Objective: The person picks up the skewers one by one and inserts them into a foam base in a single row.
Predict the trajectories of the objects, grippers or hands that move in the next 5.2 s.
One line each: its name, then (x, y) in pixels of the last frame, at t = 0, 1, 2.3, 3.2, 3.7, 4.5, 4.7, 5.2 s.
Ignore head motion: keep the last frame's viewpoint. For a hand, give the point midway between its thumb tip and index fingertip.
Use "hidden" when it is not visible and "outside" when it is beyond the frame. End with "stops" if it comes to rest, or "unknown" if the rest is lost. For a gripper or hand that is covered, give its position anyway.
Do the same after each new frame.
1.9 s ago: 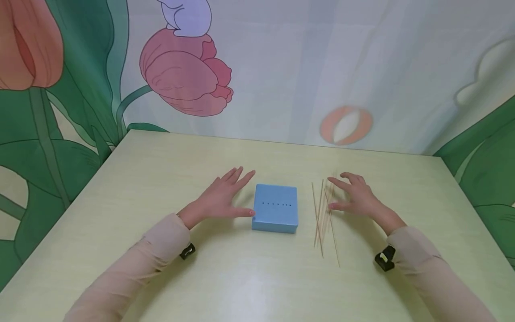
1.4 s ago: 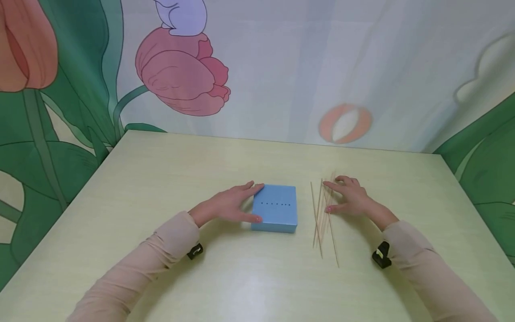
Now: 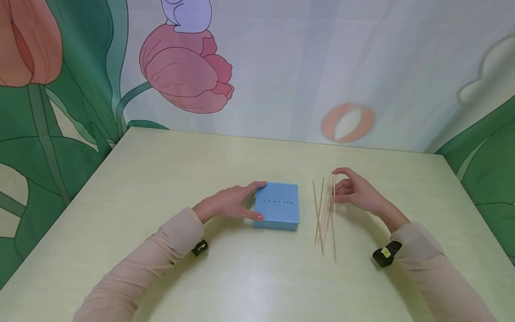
thin wooden skewer: (335, 217) (326, 195) (294, 161) (273, 170) (268, 178) stops
right hand: (326, 184) (319, 168) (290, 154) (271, 158) (266, 165) (288, 177) (297, 180) (309, 182)

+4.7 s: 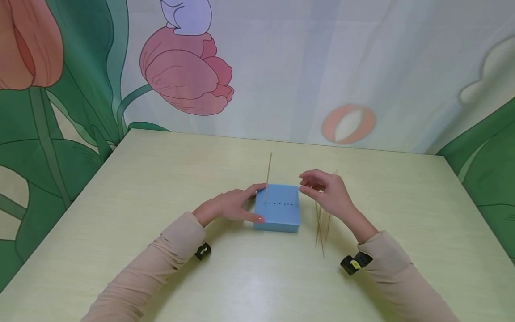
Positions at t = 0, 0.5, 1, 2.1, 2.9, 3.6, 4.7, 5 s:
thin wooden skewer: (319, 220) (319, 220) (319, 220) (318, 218) (321, 214) (320, 215) (316, 194) (313, 189)
right hand: (297, 182) (309, 184) (310, 188) (308, 190) (314, 180) (313, 170) stops

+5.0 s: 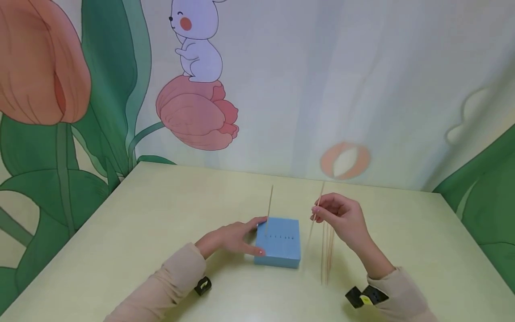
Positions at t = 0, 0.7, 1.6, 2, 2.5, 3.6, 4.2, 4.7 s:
thin wooden skewer: (313, 224) (296, 211) (279, 208) (278, 208) (274, 213) stops
right hand: (309, 204) (296, 198) (277, 201) (275, 201) (271, 204) (294, 215) (319, 215) (329, 216)

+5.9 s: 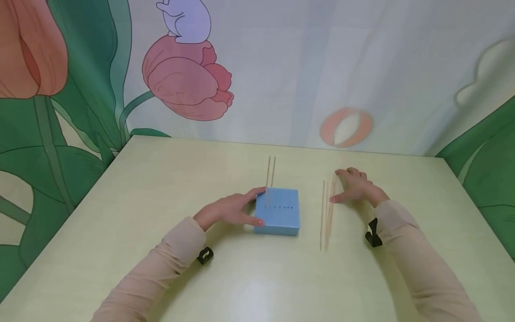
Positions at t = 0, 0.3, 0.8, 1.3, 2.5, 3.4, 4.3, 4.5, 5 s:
thin wooden skewer: (332, 206) (333, 205) (337, 203) (339, 203) (308, 171) (283, 176) (277, 185) stops
right hand: (327, 183) (328, 183) (335, 173) (337, 163) (303, 165) (280, 170) (283, 182) (294, 184) (315, 190)

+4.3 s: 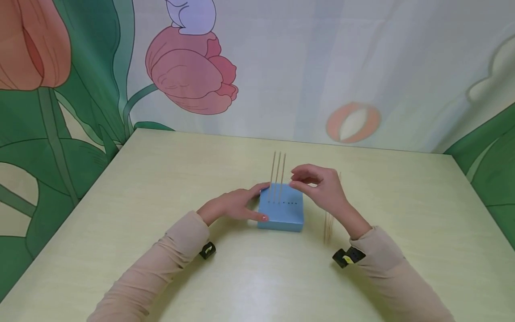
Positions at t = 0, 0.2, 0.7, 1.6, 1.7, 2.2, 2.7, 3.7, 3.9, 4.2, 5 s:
thin wooden skewer: (334, 211) (334, 211) (334, 211) (334, 211) (334, 210) (337, 210) (339, 211) (343, 199) (343, 195) (346, 186) (333, 173)
right hand: (288, 178) (298, 180) (319, 186) (331, 188) (331, 188) (332, 191) (335, 187) (338, 179) (338, 179) (338, 177) (325, 169)

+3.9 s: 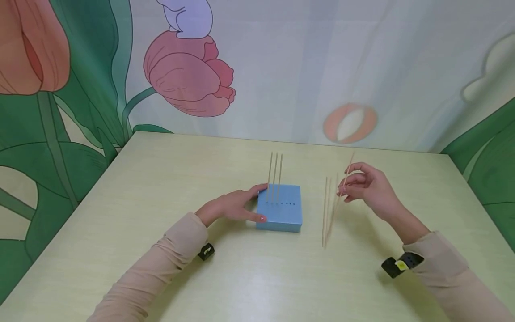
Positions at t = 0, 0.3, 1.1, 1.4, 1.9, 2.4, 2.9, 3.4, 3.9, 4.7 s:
thin wooden skewer: (340, 195) (342, 186) (329, 173) (319, 170) (298, 171) (289, 174) (285, 179) stops
right hand: (335, 179) (335, 177) (321, 170) (311, 168) (292, 168) (284, 171) (280, 176) (284, 179) (309, 183) (328, 183)

